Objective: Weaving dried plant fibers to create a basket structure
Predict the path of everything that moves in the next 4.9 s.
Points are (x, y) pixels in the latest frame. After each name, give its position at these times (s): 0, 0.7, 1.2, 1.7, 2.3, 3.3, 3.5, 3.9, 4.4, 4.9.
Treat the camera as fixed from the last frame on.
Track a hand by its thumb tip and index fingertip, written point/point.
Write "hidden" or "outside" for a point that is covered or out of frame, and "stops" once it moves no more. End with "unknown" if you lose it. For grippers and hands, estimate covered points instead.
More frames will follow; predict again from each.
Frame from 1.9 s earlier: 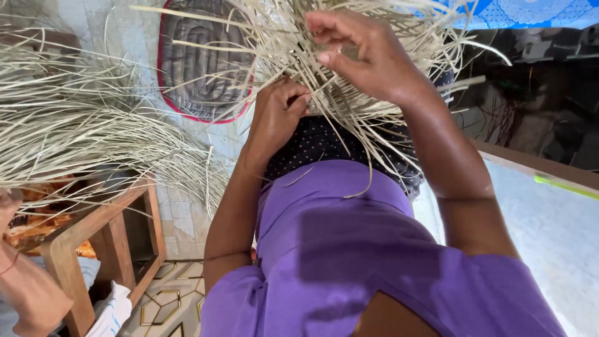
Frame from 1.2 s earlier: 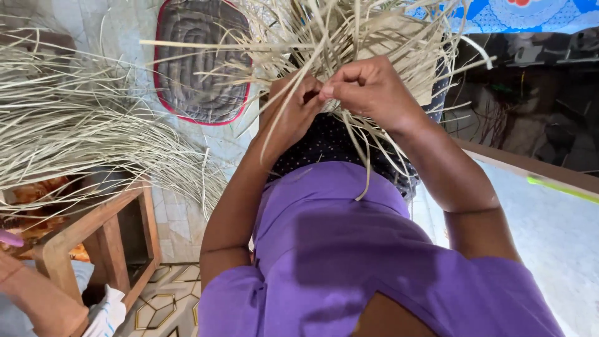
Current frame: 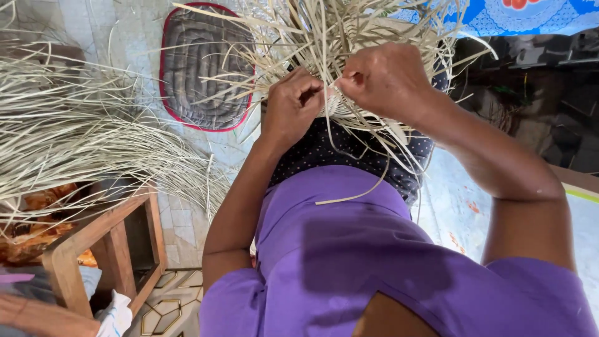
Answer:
partly woven straw basket: (348, 56) (352, 59) (354, 60) (358, 62) (359, 58) (358, 49) (358, 48) (355, 48) (353, 47) (358, 48)
left hand: (322, 95)/(320, 99) (319, 96)/(318, 97) (323, 94)/(319, 100) (323, 101)/(321, 105) (322, 95)/(325, 98) (326, 90)/(331, 91) (326, 93)/(332, 89) (326, 87)/(326, 84) stops
right hand: (352, 69)/(359, 82) (322, 89)/(325, 83) (323, 90)/(323, 88) (326, 75)/(330, 79) (335, 111)/(335, 109) (340, 81)/(340, 81) (338, 80)/(341, 78) (325, 72)/(329, 67) (335, 70)/(343, 70) (328, 77)/(332, 70)

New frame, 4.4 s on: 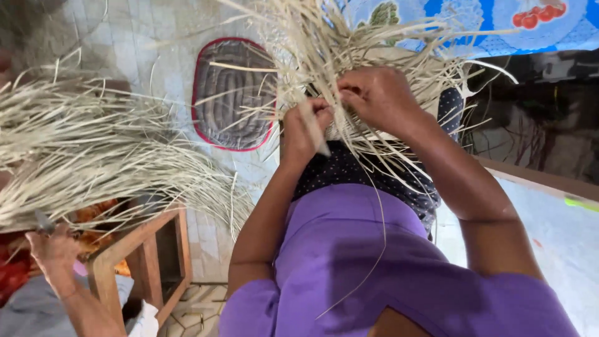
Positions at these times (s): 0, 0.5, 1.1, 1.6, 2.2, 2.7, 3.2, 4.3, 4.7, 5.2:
partly woven straw basket: (356, 78) (360, 79) (358, 83) (363, 87) stops
left hand: (330, 116)/(331, 113) (328, 113)/(329, 110) (328, 117)/(330, 125) (335, 121)/(333, 127) (332, 122)/(331, 129) (330, 119)/(327, 128) (334, 125)/(330, 131) (344, 126)/(339, 126) (336, 127)/(335, 129) (337, 122)/(334, 130)
right hand: (341, 98)/(348, 98) (334, 105)/(338, 99) (351, 122)/(346, 124) (352, 98)/(349, 105) (337, 106)/(339, 106) (348, 106)/(356, 107) (341, 113)/(341, 116) (344, 115)/(350, 115) (326, 93)/(343, 104) (338, 99)/(344, 103)

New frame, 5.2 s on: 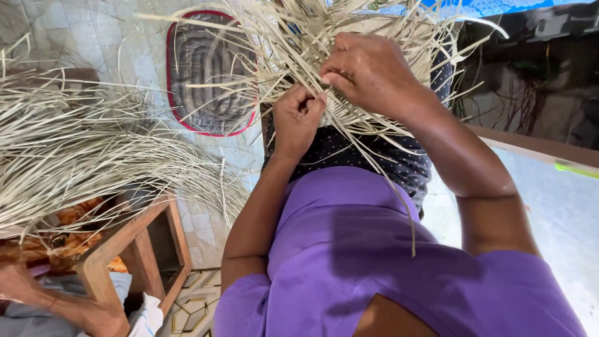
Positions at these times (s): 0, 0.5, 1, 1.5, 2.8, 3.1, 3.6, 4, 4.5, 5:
left hand: (324, 99)/(321, 107) (324, 99)/(323, 97) (323, 99)/(323, 92) (321, 98)/(323, 97) (330, 92)/(323, 85) (331, 95)/(334, 88) (331, 97)/(330, 89) stops
right hand: (324, 73)/(330, 77) (329, 76)/(336, 81) (323, 70)/(334, 75) (313, 73)/(320, 76) (338, 93)/(339, 95) (339, 77)/(341, 83) (322, 66)/(329, 73) (337, 67)/(345, 79) (335, 76)/(340, 75) (331, 77)/(345, 73)

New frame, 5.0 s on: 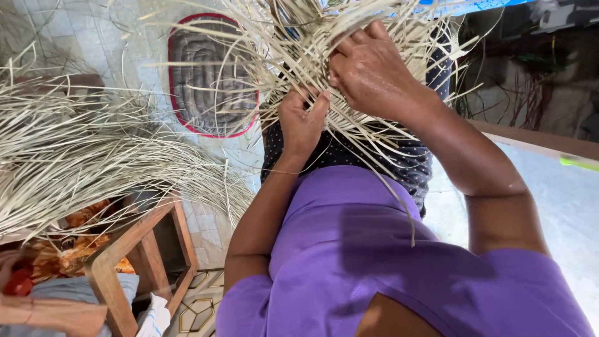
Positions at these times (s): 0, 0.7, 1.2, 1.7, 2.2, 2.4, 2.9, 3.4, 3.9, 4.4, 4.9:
partly woven straw basket: (346, 63) (349, 63) (347, 64) (352, 62) (360, 63) (357, 63) (353, 60) (351, 60) (352, 62) (361, 64) (368, 62)
left hand: (327, 97)/(326, 94) (322, 90)/(322, 87) (325, 86)/(325, 75) (324, 83)/(327, 82) (345, 82)/(340, 92) (333, 63)/(327, 98) (340, 72)/(319, 104) (346, 80)/(337, 96) (339, 82)/(317, 108) (346, 77)/(340, 93) (347, 77)/(342, 100)
right hand: (328, 78)/(342, 73) (337, 71)/(323, 77) (334, 79)/(334, 76) (329, 58)/(335, 68) (336, 135)/(327, 146) (328, 162)/(321, 163) (357, 194)/(347, 187) (353, 70)/(347, 68) (353, 80)/(352, 76) (275, 166)/(278, 157) (266, 204)/(280, 203)

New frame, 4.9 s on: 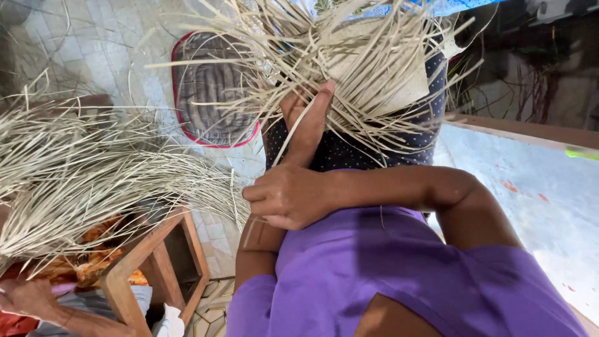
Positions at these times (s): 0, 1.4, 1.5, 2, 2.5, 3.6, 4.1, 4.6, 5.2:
partly woven straw basket: (350, 68) (330, 73) (330, 73) (328, 73) (322, 72) (321, 72) (325, 74) (326, 70) (329, 70)
left hand: (332, 83)/(328, 106) (299, 101)/(298, 102) (301, 106)/(298, 105) (297, 111)/(300, 113) (301, 119)/(304, 118) (314, 117)/(305, 118) (307, 111)/(305, 121) (303, 107)/(300, 117) (304, 113)/(307, 115)
right hand: (259, 211)/(273, 209) (322, 109)/(325, 119) (323, 109)/(325, 116) (322, 116)/(325, 118) (312, 104)/(313, 111) (319, 91)/(333, 95) (362, 46)/(373, 45) (333, 84)/(319, 99) (278, 107)/(274, 95)

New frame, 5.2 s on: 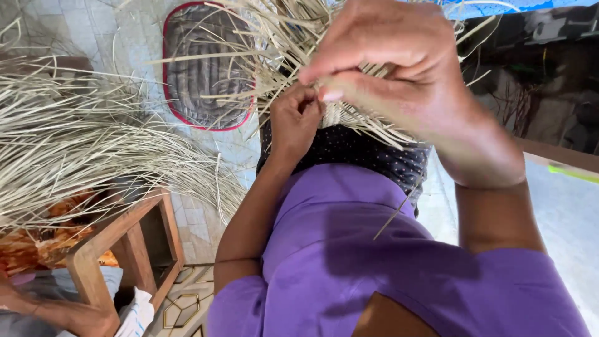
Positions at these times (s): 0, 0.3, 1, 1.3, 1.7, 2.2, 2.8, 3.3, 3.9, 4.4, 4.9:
left hand: (319, 104)/(322, 106) (324, 101)/(323, 105) (318, 101)/(322, 103) (320, 102)/(322, 106) (322, 102)/(325, 104) (323, 105)/(324, 104) (320, 97)/(321, 98) (322, 96)/(322, 92) (322, 99)/(322, 101) (326, 92)/(327, 115) (334, 104)/(334, 109)
right hand: (312, 94)/(311, 81) (326, 87)/(324, 85) (337, 100)/(333, 105) (337, 98)/(330, 95) (358, 86)/(344, 100) (327, 85)/(334, 87) (321, 75)/(328, 76) (328, 66)/(328, 71) (337, 98)/(340, 99) (362, 151)/(346, 166) (350, 97)/(353, 105)

